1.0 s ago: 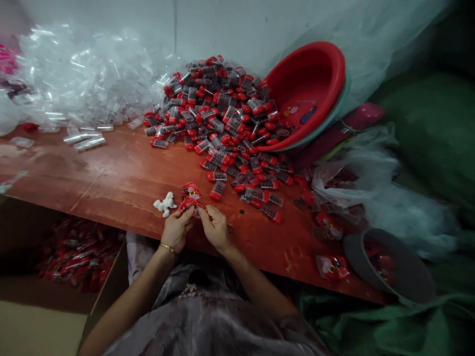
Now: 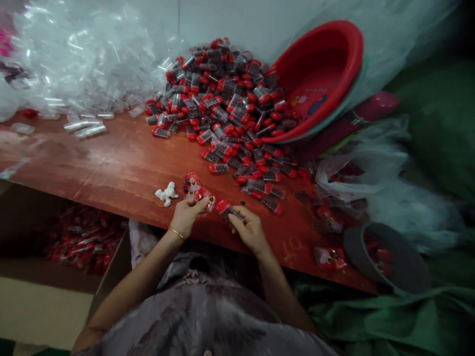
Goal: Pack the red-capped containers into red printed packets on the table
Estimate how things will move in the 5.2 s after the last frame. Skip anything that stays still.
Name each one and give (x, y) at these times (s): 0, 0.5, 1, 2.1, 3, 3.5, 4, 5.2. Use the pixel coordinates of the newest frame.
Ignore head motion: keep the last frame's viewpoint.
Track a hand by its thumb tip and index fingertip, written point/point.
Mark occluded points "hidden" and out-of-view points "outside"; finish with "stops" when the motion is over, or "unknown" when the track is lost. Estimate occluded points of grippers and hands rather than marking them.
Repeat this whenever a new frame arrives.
red printed packet: (205, 199) (211, 201) (208, 203) (207, 196) (195, 189) (131, 163) (105, 156) (105, 156)
red-capped container: (230, 211) (226, 226) (223, 226) (217, 208) (202, 196) (131, 162) (105, 156) (105, 156)
red printed packet: hidden hidden hidden hidden hidden (191, 185) (191, 185) (202, 189)
red-capped container: (218, 168) (218, 168) (218, 168) (218, 168) (218, 168) (214, 166) (228, 208) (237, 199)
left hand: (211, 197)/(208, 201) (214, 202)/(211, 205) (210, 197)/(208, 203) (221, 202)/(220, 203) (206, 197)/(207, 207) (140, 163)/(150, 168) (171, 186)/(173, 183) (209, 196)/(203, 199)
right hand: (229, 215)/(226, 217) (227, 226)/(223, 229) (226, 227)/(223, 230) (219, 213)/(215, 217) (204, 204)/(210, 207) (207, 173)/(213, 165) (223, 211)/(224, 201) (211, 195)/(207, 204)

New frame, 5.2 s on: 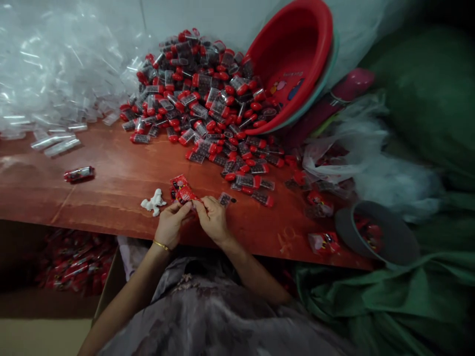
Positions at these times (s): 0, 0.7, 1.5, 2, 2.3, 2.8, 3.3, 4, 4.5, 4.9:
red printed packet: (186, 196) (186, 202) (198, 209) (197, 203) (195, 202) (185, 195) (188, 197) (81, 185) stops
red-capped container: (224, 200) (217, 205) (216, 220) (217, 219) (214, 214) (202, 210) (194, 205) (80, 185) stops
red-capped container: hidden hidden hidden hidden hidden hidden hidden (215, 177) (216, 199) (210, 199)
left hand: (193, 202)/(189, 205) (188, 199)/(186, 205) (195, 203)/(195, 211) (205, 210)/(204, 207) (207, 211)/(206, 209) (200, 200)/(201, 202) (198, 201)/(198, 206) (139, 191)/(137, 189) (181, 190)/(181, 183) (181, 190)/(183, 186)
right hand: (196, 201)/(195, 210) (220, 212)/(219, 199) (219, 228)/(219, 213) (216, 227)/(218, 213) (212, 221)/(214, 209) (201, 215)/(202, 203) (196, 214)/(199, 208) (212, 189)/(210, 185) (213, 201)/(214, 192) (203, 199)/(201, 192)

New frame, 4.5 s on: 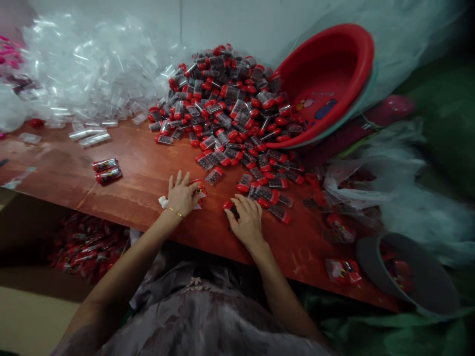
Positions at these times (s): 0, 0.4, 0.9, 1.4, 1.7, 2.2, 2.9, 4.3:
red printed packet: (198, 191) (198, 188) (204, 204) (208, 209) (210, 208) (208, 212) (206, 208) (206, 203)
red-capped container: (232, 208) (227, 207) (236, 211) (234, 213) (228, 234) (225, 230) (223, 220) (217, 212)
left hand: (198, 194)/(198, 187) (199, 194)/(200, 190) (210, 215)/(207, 213) (209, 204)/(204, 208) (208, 204)/(205, 208) (206, 206)/(200, 212) (218, 217)/(214, 213) (216, 207)/(217, 213)
right hand: (228, 209)/(230, 200) (220, 205)/(218, 199) (212, 211)/(214, 225) (234, 216)/(238, 212) (229, 237)/(229, 236) (224, 234)/(226, 231) (224, 225)/(224, 226) (220, 219)/(214, 221)

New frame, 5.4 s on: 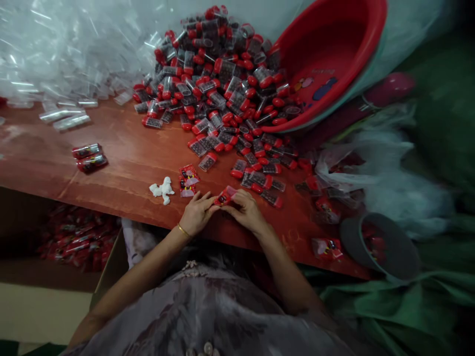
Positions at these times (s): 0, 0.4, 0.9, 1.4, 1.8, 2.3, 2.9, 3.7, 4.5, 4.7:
red printed packet: (226, 196) (226, 195) (223, 195) (227, 196) (232, 195) (227, 204) (76, 157) (63, 161) stops
red-capped container: (226, 197) (227, 196) (223, 195) (226, 197) (230, 196) (226, 204) (76, 157) hidden hidden hidden
red printed packet: (189, 180) (189, 180) (189, 180) (189, 180) (189, 180) (189, 180) (189, 180) (191, 181) (208, 176) (208, 174)
red-capped container: (208, 161) (208, 161) (208, 161) (208, 161) (208, 161) (208, 161) (207, 161) (225, 196) hidden hidden
left hand: (217, 207)/(222, 199) (216, 207)/(220, 202) (225, 204)/(227, 200) (227, 206)/(227, 198) (228, 204)/(228, 199) (221, 209)/(226, 202) (89, 163)/(74, 164) (190, 179)/(192, 175) (205, 181)/(205, 171) (209, 181)/(207, 175)
right hand: (220, 209)/(221, 203) (215, 205)/(219, 203) (228, 206)/(226, 198) (235, 202)/(229, 204) (234, 202)/(228, 203) (225, 209)/(224, 200) (203, 168)/(204, 157) (221, 206)/(219, 200) (214, 177)/(209, 178) (218, 177)/(212, 183)

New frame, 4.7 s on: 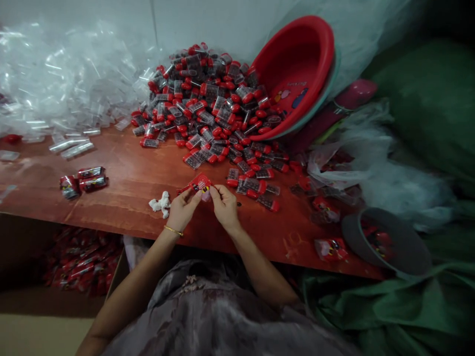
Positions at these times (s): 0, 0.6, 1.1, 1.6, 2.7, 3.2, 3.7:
red printed packet: (202, 186) (202, 192) (199, 196) (204, 201) (217, 208) (213, 198) (226, 196)
red-capped container: hidden (222, 208) (223, 208) (228, 210) (239, 214) (230, 206) (236, 205)
left hand: (203, 193)/(201, 187) (205, 191)/(200, 193) (197, 190)/(196, 197) (202, 195)/(202, 202) (215, 201)/(212, 205) (226, 202)/(222, 205) (236, 207)/(233, 207)
right hand: (211, 188)/(207, 193) (226, 192)/(219, 194) (218, 212)/(230, 208) (228, 213)/(231, 206) (245, 223)/(232, 213) (234, 218)/(231, 202) (239, 210)/(235, 208)

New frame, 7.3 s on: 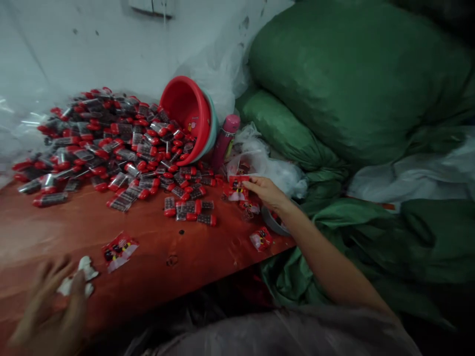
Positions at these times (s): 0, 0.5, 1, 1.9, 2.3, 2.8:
stack of red printed packets: (238, 189) (180, 246) (183, 257) (156, 251) (147, 264) (146, 270)
right hand: (240, 182)/(238, 185) (189, 245)/(191, 226) (197, 237)/(196, 240) (162, 254)/(167, 263) (151, 259)/(150, 273) (156, 270)/(161, 276)

